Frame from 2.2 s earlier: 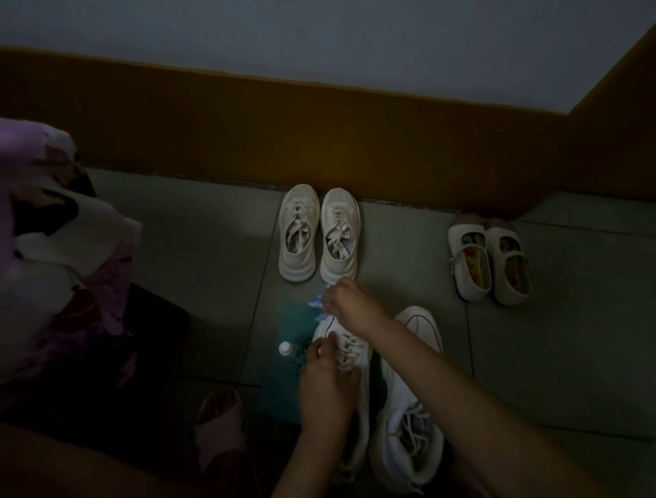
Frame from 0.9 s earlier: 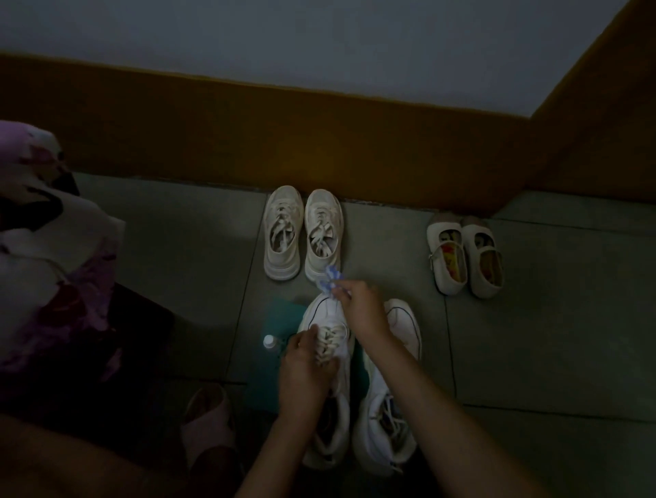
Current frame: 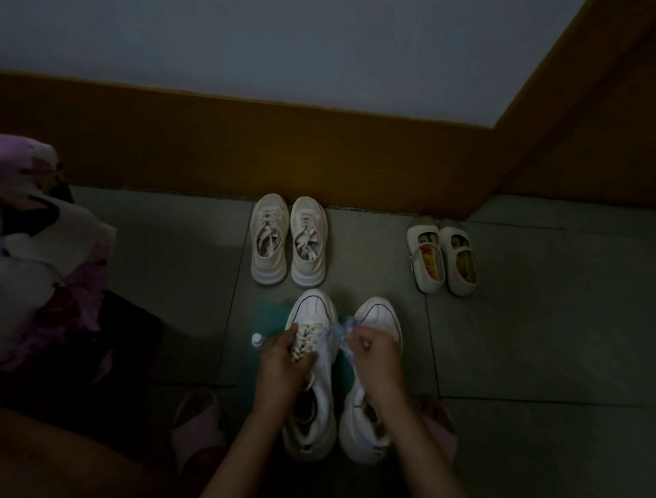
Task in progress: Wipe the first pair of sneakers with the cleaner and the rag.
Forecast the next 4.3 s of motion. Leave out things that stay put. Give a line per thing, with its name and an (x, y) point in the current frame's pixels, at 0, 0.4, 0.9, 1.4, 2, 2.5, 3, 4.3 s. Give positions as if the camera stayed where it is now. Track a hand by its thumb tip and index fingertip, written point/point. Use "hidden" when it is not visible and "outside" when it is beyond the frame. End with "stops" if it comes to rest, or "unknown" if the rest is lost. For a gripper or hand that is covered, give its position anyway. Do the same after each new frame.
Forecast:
blue and white rag: (344, 333) (364, 293) (405, 320) (375, 311) (369, 306) (421, 336) (310, 340) (264, 410)
white shoelace: (308, 341) (308, 341) (308, 341) (308, 341) (308, 341) (308, 341) hidden (317, 361)
left hand: (315, 356)/(298, 326) (320, 349)/(301, 320) (319, 349)/(301, 321) (321, 350)/(303, 322) (321, 350)/(302, 322) (324, 348)/(300, 321) (298, 327)/(311, 329) (242, 383)/(239, 373)
right hand: (350, 330)/(339, 338) (368, 301)/(362, 299) (403, 326)/(398, 325) (387, 333)/(371, 319) (378, 316)/(367, 308) (425, 349)/(419, 337) (306, 348)/(313, 329) (327, 401)/(312, 379)

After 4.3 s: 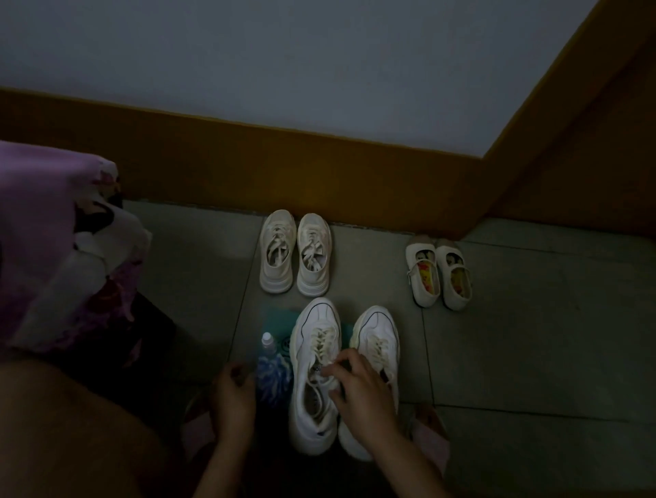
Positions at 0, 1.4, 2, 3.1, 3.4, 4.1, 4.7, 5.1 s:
white shoelace: (321, 361) (326, 336) (325, 342) (326, 341) (326, 340) (325, 343) (322, 342) (320, 340)
left hand: (252, 378)/(249, 369) (318, 317)/(312, 321) (324, 293)/(333, 308) (307, 325)/(316, 332) (311, 324)/(319, 328) (321, 324)/(330, 332) (319, 333)/(322, 330) (315, 338)/(318, 328)
right hand: (330, 394)/(317, 373) (365, 304)/(357, 325) (351, 318)/(347, 326) (383, 307)/(365, 322) (362, 298)/(349, 311) (341, 327)/(343, 327) (340, 336)/(321, 326) (327, 338)/(320, 332)

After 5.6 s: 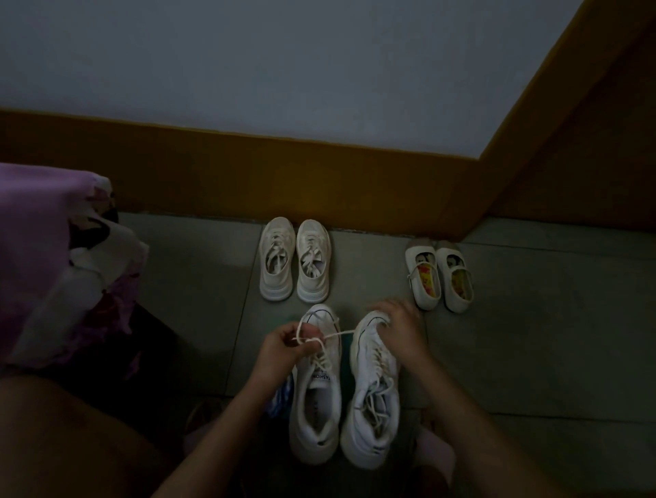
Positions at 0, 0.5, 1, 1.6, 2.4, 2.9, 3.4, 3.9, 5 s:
white shoelace: (322, 342) (322, 358) (322, 362) (326, 362) (324, 362) (322, 348) (320, 349) (324, 347) (324, 357)
left hand: (316, 349)/(317, 338) (296, 344)/(295, 330) (303, 369)/(306, 359) (316, 348)/(308, 366) (306, 321)/(323, 332) (326, 352)/(333, 354) (320, 336)/(326, 352) (317, 336)/(327, 342) (316, 354)/(322, 347)
right hand: (384, 326)/(366, 311) (358, 355)/(352, 356) (335, 364)/(335, 359) (351, 365)/(351, 369) (352, 366)/(355, 365) (316, 333)/(317, 333) (322, 344)/(319, 335) (333, 330)/(332, 334) (331, 354)/(324, 345)

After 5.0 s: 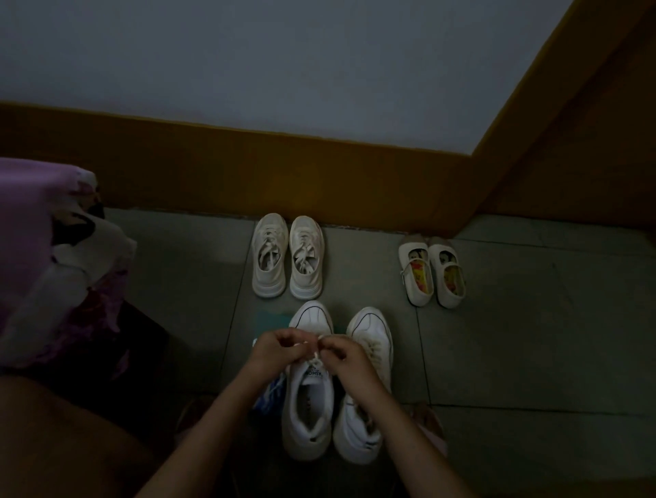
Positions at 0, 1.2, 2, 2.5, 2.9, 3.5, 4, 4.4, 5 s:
white shoelace: (316, 353) (318, 360) (312, 367) (315, 371) (315, 369) (335, 357) (343, 362) stops
white shoelace: (372, 355) (372, 355) (372, 355) (372, 355) (372, 355) (370, 382) (382, 379) (394, 363) (394, 333)
left hand: (309, 351)/(315, 344) (293, 352)/(291, 356) (278, 360)/(281, 359) (267, 356)/(273, 366) (266, 359)/(270, 369) (324, 347)/(329, 344) (369, 366)/(379, 359) (376, 365)/(374, 361) (382, 303)/(395, 304)
right hand: (324, 351)/(316, 342) (351, 355)/(348, 356) (348, 356)/(347, 361) (354, 355)/(356, 364) (357, 355)/(356, 362) (371, 371)/(393, 390) (396, 363)/(393, 369) (421, 318)/(423, 328) (416, 327)/(417, 339)

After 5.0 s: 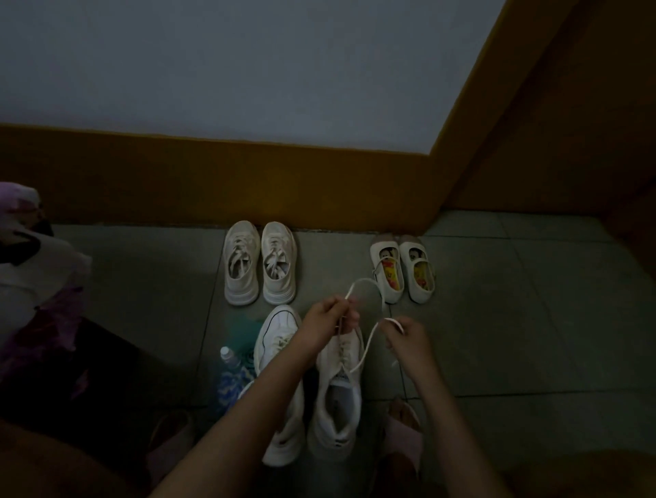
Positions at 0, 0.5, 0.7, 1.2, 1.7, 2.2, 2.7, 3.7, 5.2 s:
white shoelace: (359, 331) (355, 332) (354, 327) (343, 336) (341, 345) (337, 344) (339, 342) (344, 344) (342, 363)
left hand: (345, 302)/(358, 302) (359, 335)/(356, 351) (365, 345)/(353, 349) (347, 327)/(355, 346) (341, 328)/(351, 348) (334, 329)/(342, 350) (336, 332)/(345, 334) (342, 341)/(347, 334) (324, 355)/(333, 341)
right hand: (380, 322)/(380, 334) (356, 303)/(361, 317) (351, 296)/(354, 298) (355, 321)/(348, 325) (354, 344)/(343, 327) (340, 346)/(335, 340) (364, 355)/(362, 355) (346, 349)/(347, 332) (357, 377)/(360, 370)

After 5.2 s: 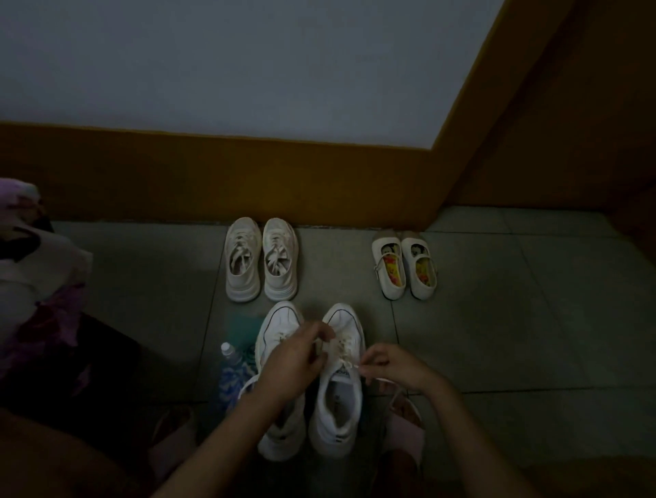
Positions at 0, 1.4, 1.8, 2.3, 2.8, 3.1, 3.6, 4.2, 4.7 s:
white shoelace: (342, 359) (351, 346) (348, 344) (350, 343) (344, 352) (349, 349) (350, 350) (344, 358) (344, 362)
left hand: (324, 351)/(333, 337) (348, 343)/(354, 354) (353, 338)/(355, 352) (346, 332)/(356, 341) (345, 352)/(349, 346) (348, 350)/(347, 338) (347, 354)/(354, 349) (314, 344)/(317, 345) (303, 345)/(306, 352)
right hand: (358, 373)/(361, 366) (353, 336)/(356, 337) (355, 341)/(348, 333) (356, 336)/(360, 339) (353, 369)/(350, 351) (355, 359)/(346, 352) (357, 353)/(346, 338) (368, 372)/(367, 375) (378, 377)/(377, 378)

